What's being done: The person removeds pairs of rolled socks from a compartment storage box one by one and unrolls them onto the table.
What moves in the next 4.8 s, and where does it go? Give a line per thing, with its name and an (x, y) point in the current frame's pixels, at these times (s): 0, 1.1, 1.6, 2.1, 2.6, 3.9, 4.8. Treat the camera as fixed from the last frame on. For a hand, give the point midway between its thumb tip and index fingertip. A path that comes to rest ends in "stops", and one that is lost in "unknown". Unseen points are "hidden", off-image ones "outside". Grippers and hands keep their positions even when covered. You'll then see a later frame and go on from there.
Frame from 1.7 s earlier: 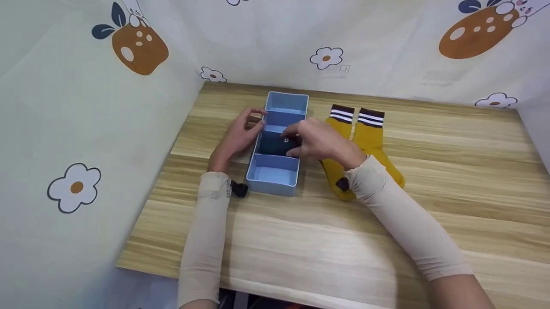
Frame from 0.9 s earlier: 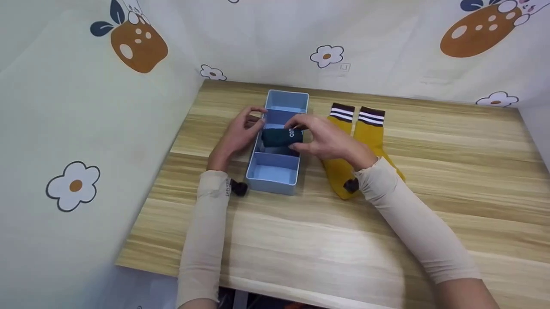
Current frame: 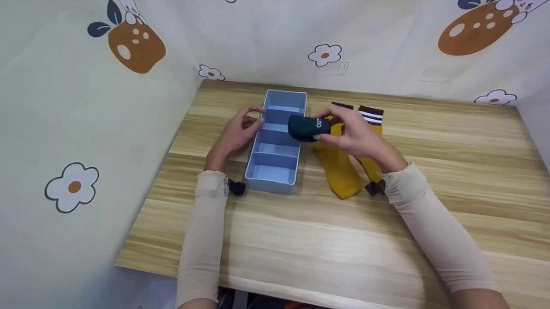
dark green sock with yellow tab: (307, 127) (367, 141) (388, 146) (405, 151) (411, 158) (414, 162) (416, 162)
dark green sock with yellow tab: (307, 127) (367, 141) (388, 146) (405, 151) (411, 158) (414, 162) (416, 162)
left hand: (260, 118) (261, 118) (262, 118) (261, 112) (331, 121) (402, 163) (401, 159)
right hand: (311, 132) (371, 145) (393, 150) (409, 155) (415, 162) stops

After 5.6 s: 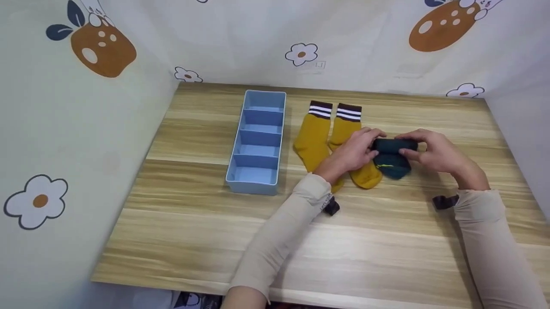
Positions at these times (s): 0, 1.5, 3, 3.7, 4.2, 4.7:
left hand: (379, 146) (375, 149) (377, 138) (376, 138) (373, 136) (372, 134)
right hand: (394, 148) (395, 142) (395, 142) (396, 135) (391, 134) (389, 133)

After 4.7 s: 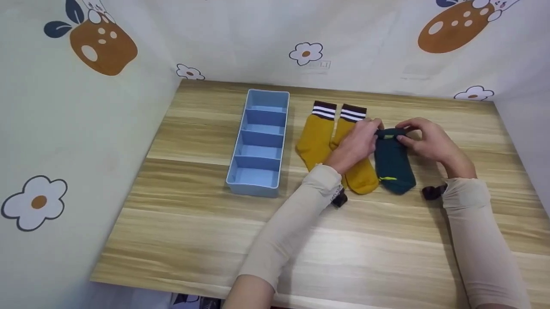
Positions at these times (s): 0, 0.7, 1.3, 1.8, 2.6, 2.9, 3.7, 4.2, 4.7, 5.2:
dark green sock with yellow tab: (394, 158) (394, 157) (395, 158) (395, 156) (395, 154) (395, 154) (396, 155) (397, 154) (399, 155) (408, 152)
left hand: (377, 137) (378, 132) (379, 129) (378, 132) (377, 151) (374, 164) (376, 175) (381, 176) stops
right hand: (394, 136) (396, 131) (396, 131) (394, 124) (396, 123) (401, 134) (406, 147) (406, 146) (407, 146) (419, 144)

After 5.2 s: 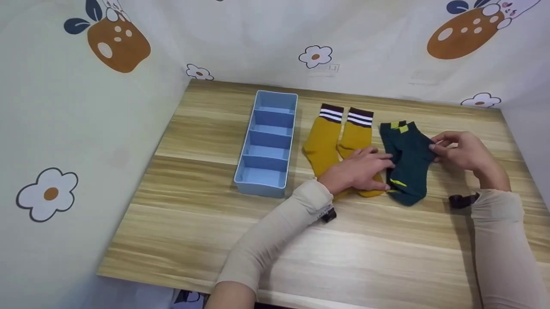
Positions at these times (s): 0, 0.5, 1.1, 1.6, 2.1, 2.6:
dark green sock with yellow tab: (414, 157) (431, 156) (427, 156) (435, 160) (437, 162) (432, 156)
right hand: (426, 148) (446, 149) (431, 148) (437, 158) (428, 155) (424, 150)

